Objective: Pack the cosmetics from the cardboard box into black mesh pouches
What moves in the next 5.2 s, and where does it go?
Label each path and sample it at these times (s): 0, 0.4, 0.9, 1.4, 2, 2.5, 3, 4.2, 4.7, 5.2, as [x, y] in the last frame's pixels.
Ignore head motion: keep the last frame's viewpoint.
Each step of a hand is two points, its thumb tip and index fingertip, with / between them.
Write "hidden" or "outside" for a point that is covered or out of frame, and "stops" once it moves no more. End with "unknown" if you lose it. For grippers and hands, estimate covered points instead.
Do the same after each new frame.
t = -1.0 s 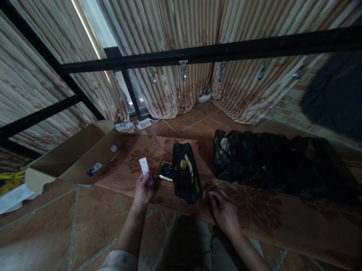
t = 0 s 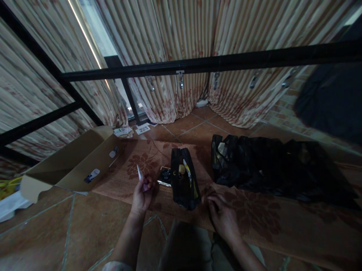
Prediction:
white and pink cosmetic tube: [141, 177] [140, 179] [142, 175] [142, 175] [140, 176] [165, 165] [188, 183] [185, 182] stops
square glittery compact case: [165, 176] [165, 176] [165, 176] [165, 176] [165, 176] [165, 176] [165, 176] [166, 177] [158, 173] [155, 177]
left hand: [144, 178]/[148, 175] [139, 178]/[147, 176] [140, 178]/[147, 176] [144, 178]/[147, 178] [144, 180]/[148, 177] [173, 172]/[173, 165] [188, 175]/[188, 167] [172, 184]/[164, 169] [152, 176]/[159, 172] [146, 177]/[157, 173]

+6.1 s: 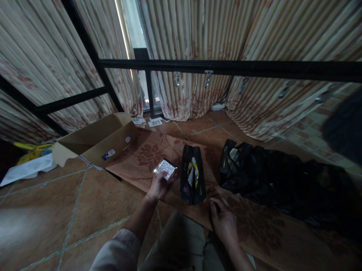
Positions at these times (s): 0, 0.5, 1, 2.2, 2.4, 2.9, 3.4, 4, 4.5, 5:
square glittery compact case: [166, 169] [166, 171] [167, 172] [166, 176] [166, 177] [167, 174] [168, 172] stops
left hand: [168, 174]/[169, 166] [168, 176]/[169, 169] [169, 177]/[171, 170] [165, 177]/[167, 172] [165, 178]/[167, 172] [165, 175]/[167, 169] [168, 175]/[168, 167] [168, 173]/[168, 168] [160, 167]/[167, 164] [163, 167]/[168, 165]

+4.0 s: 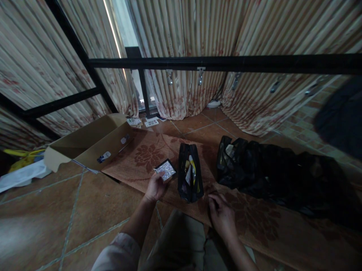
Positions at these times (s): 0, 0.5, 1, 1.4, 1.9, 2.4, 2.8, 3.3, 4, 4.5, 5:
left hand: [165, 172]/[165, 168] [156, 166]/[164, 163] [160, 167]/[165, 164] [161, 167]/[165, 164] [162, 169]/[165, 164] [161, 169]/[165, 167] [164, 172]/[166, 168] stops

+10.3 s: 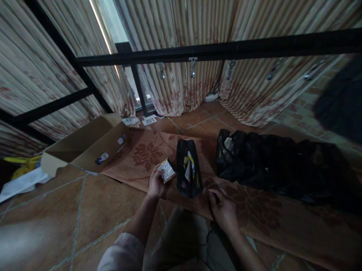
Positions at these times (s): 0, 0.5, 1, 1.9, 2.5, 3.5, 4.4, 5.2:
right hand: [212, 194]/[207, 192] [212, 194]/[207, 192] [210, 195]/[207, 193] [209, 203]/[206, 198] [245, 221]/[238, 215] [244, 218]/[238, 212] [243, 215]/[237, 209] [242, 208]/[236, 207]

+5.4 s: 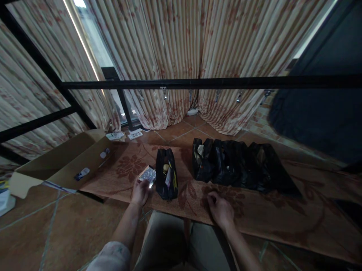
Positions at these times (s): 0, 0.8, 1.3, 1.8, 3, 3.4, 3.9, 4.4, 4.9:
left hand: [149, 180]/[146, 177] [140, 174]/[144, 170] [140, 175]/[143, 169] [140, 174]/[145, 169] [140, 175]/[144, 170] [140, 175]/[144, 170] [140, 175]/[143, 170] [140, 175]/[144, 171] [140, 175]/[142, 173]

